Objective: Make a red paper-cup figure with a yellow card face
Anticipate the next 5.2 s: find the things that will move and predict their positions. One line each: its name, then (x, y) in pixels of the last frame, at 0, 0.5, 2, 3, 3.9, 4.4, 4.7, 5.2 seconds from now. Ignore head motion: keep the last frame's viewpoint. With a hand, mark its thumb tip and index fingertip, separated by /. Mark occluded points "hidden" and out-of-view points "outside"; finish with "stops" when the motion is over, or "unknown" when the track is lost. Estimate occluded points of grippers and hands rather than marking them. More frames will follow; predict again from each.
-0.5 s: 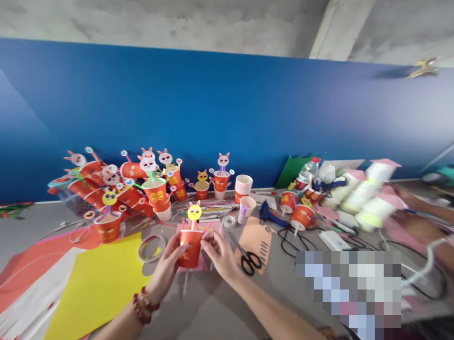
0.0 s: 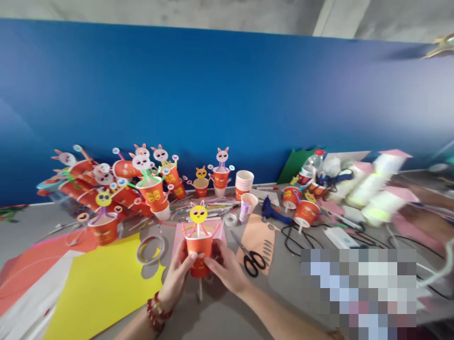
left hand: (195, 251)/(194, 234) (195, 254)/(196, 237) (198, 257)/(198, 239) (191, 260)/(196, 238) (196, 255)/(201, 239) (199, 259)/(201, 240) (197, 256)/(197, 236) (199, 246)/(198, 238)
right hand: (204, 258)/(204, 248) (203, 260)/(202, 248) (203, 263)/(203, 243) (203, 273)/(197, 250) (213, 246)/(210, 243) (214, 245)/(209, 244) (214, 244)/(213, 241) (217, 242)/(217, 244)

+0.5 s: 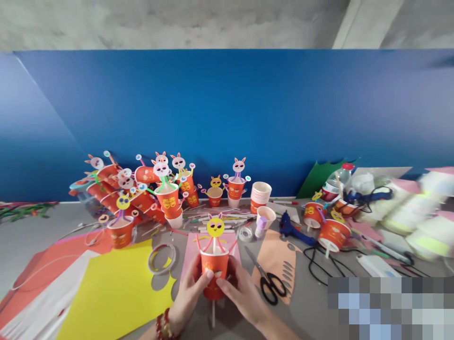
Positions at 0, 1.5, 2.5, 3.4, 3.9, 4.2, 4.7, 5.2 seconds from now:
red paper-cup figure with yellow card face: (214, 268) (212, 267) (212, 272) (215, 266) (213, 267) (211, 265) (211, 258) (198, 262)
left hand: (208, 268)/(208, 249) (211, 272)/(210, 251) (204, 275)/(208, 251) (209, 270)/(214, 252) (211, 275)/(214, 253) (209, 271)/(209, 248) (212, 260)/(210, 251) (196, 264)/(191, 249)
right hand: (216, 277)/(215, 262) (216, 280)/(216, 256) (217, 292)/(210, 264) (227, 262)/(223, 258) (228, 261)/(223, 259) (228, 259)/(226, 255) (231, 257)/(230, 259) (229, 259)/(229, 265)

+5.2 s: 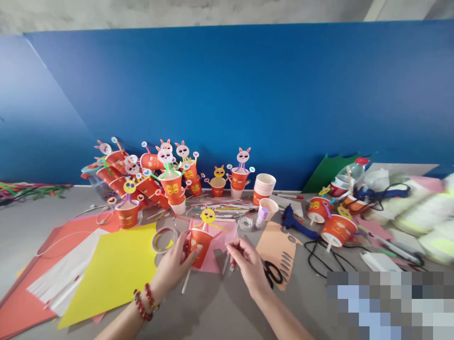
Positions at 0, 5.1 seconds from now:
left hand: (197, 247)/(193, 234) (191, 246)/(185, 226)
right hand: (228, 244)/(228, 250) (233, 247)/(226, 241)

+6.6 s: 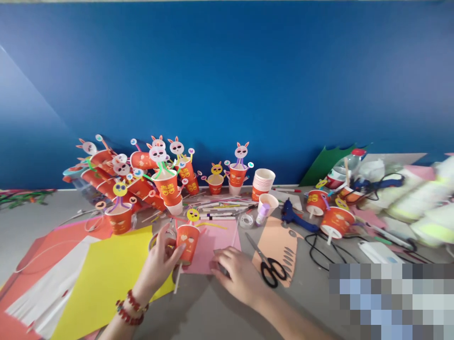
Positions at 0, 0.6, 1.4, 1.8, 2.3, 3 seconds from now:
right hand: (214, 269)/(213, 267) (218, 263)/(215, 261) (212, 277)/(211, 253) (216, 261)/(212, 254) (209, 278)/(203, 258) (210, 275)/(206, 263)

